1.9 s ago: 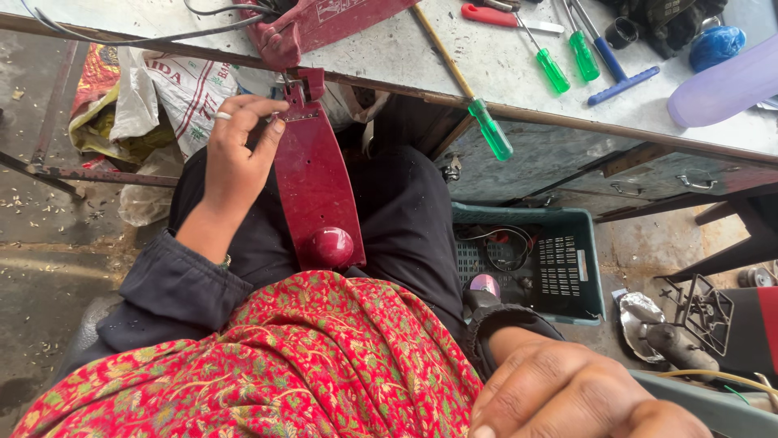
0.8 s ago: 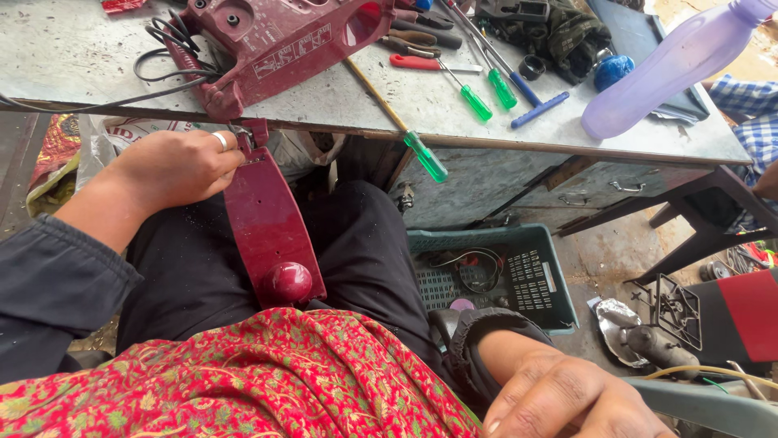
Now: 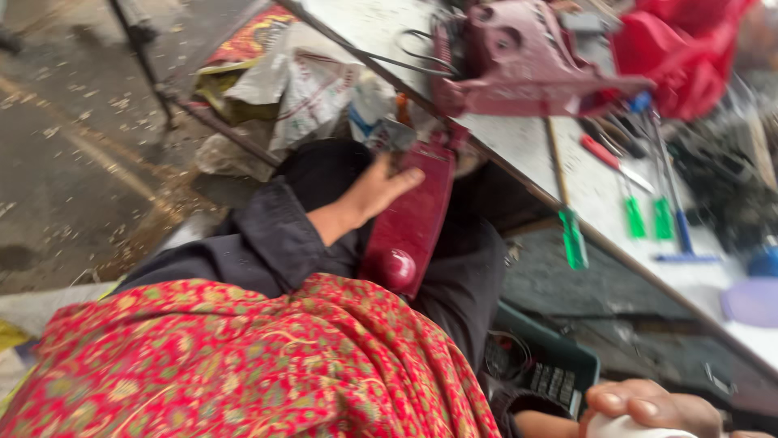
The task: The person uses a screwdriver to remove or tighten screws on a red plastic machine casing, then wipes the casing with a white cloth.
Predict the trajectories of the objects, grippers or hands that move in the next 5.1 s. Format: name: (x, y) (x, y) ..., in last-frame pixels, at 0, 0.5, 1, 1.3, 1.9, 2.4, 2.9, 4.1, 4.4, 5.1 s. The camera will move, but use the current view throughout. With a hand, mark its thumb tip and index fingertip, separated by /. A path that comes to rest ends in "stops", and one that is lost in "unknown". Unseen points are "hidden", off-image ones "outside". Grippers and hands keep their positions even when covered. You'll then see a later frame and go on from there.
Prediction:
white paper cup: (638, 430) (626, 344) outside outside outside outside hidden hidden hidden hidden
left hand: (420, 172)/(414, 149) (399, 174)/(402, 169) (393, 170)/(398, 171) (395, 168)/(395, 173) (401, 167)/(399, 168) (404, 169)/(407, 167) (408, 171)/(410, 166) (393, 151)/(400, 156) (390, 148)/(402, 159) (390, 148)/(404, 162)
right hand: (708, 437)/(664, 416) (666, 333)/(637, 319) outside/(605, 428) outside outside outside outside outside outside outside

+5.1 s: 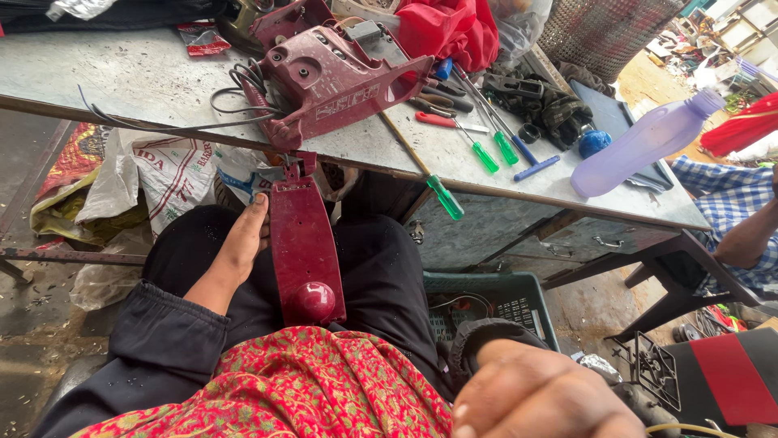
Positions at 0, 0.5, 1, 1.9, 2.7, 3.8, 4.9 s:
left hand: (260, 197)/(284, 203) (259, 199)/(282, 204) (257, 200)/(280, 205) (262, 196)/(283, 204) (257, 197)/(282, 202) (261, 193)/(283, 202) (335, 283)/(341, 226)
right hand: outside (520, 430)/(495, 420) (552, 418)/(523, 429) outside/(567, 437) outside/(513, 432) outside (393, 251)/(382, 240)

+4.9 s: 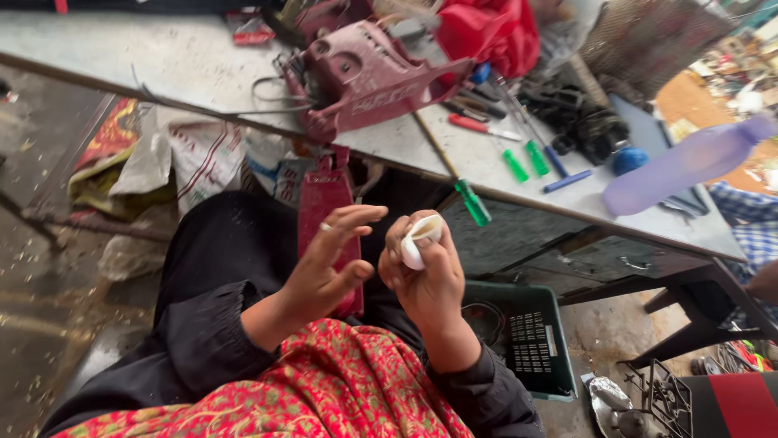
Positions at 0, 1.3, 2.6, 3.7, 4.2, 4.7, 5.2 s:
white paper cup: (421, 240) (350, 249) (360, 234) (368, 232) stops
left hand: (365, 266)/(374, 209) (345, 242)/(377, 219) (363, 232)/(355, 240) (357, 225)/(366, 249) (358, 223)/(359, 258) (366, 244)/(360, 258) (364, 239)/(370, 252)
right hand: (424, 241)/(414, 228) (361, 243)/(345, 239) (370, 233)/(356, 239) (379, 227)/(360, 238) (378, 229)/(372, 241) (377, 230)/(373, 242) (377, 230)/(366, 242)

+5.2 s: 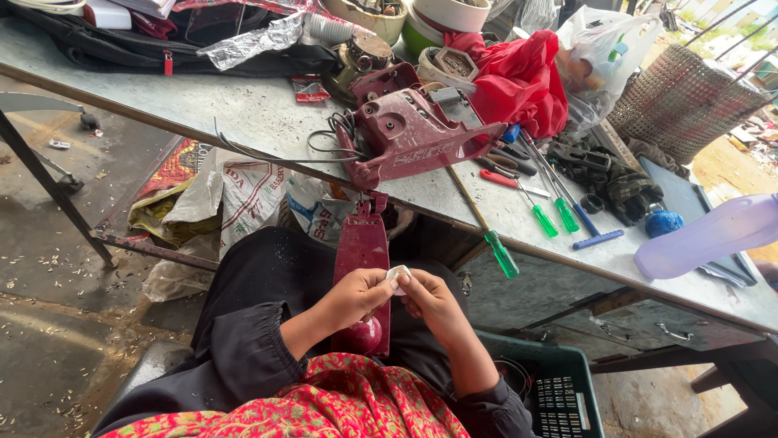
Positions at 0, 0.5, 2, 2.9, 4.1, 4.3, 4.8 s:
long red plastic casing cover: (362, 260) (362, 260) (362, 260) (362, 260) (358, 284) (355, 280) (347, 279)
white paper cup: (397, 279) (394, 280) (400, 312) (300, 331) hidden hidden hidden
small green-handled screwdriver: (535, 207) (535, 207) (535, 207) (535, 207) (535, 207) (535, 207) (548, 220)
left hand: (393, 284)/(398, 297) (389, 280)/(392, 297) (395, 309)/(405, 325) (281, 193)/(284, 205) (338, 221)/(364, 239) (333, 211)/(375, 235) (333, 222)/(371, 237)
right hand: (405, 276)/(394, 287) (404, 276)/(391, 289) (400, 290)/(408, 302) (313, 327)/(291, 321) (475, 247)/(488, 232) (511, 241)/(519, 231) (554, 229)/(563, 227)

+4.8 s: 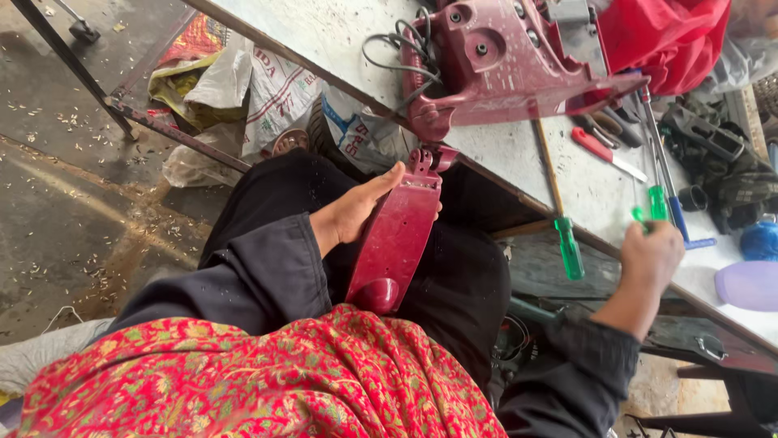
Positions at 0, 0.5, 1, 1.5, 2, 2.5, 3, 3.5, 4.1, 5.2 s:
long red plastic casing cover: (397, 235) (406, 237) (396, 238) (391, 240) (388, 236) (381, 237) stops
small green-handled screwdriver: (637, 212) (478, 238) (474, 232) (474, 228) (474, 215) (468, 214) (471, 211) (458, 212) (464, 207) (467, 206)
left hand: (398, 164)/(435, 190) (404, 162)/(439, 190) (402, 160)/(438, 187) (403, 162)/(435, 194) (408, 163)/(433, 196) (407, 164)/(428, 186) (404, 165)/(425, 189) (403, 162)/(420, 183) (398, 160)/(420, 186) (400, 160)/(422, 193)
right hand: (641, 225)/(652, 225) (496, 256)/(491, 236) (500, 247)/(485, 230) (496, 243)/(485, 226) (486, 219)/(476, 219) (462, 230)/(480, 223) (472, 210)/(470, 228) (455, 226)/(462, 206) (453, 216)/(472, 216) (455, 214)/(478, 206)

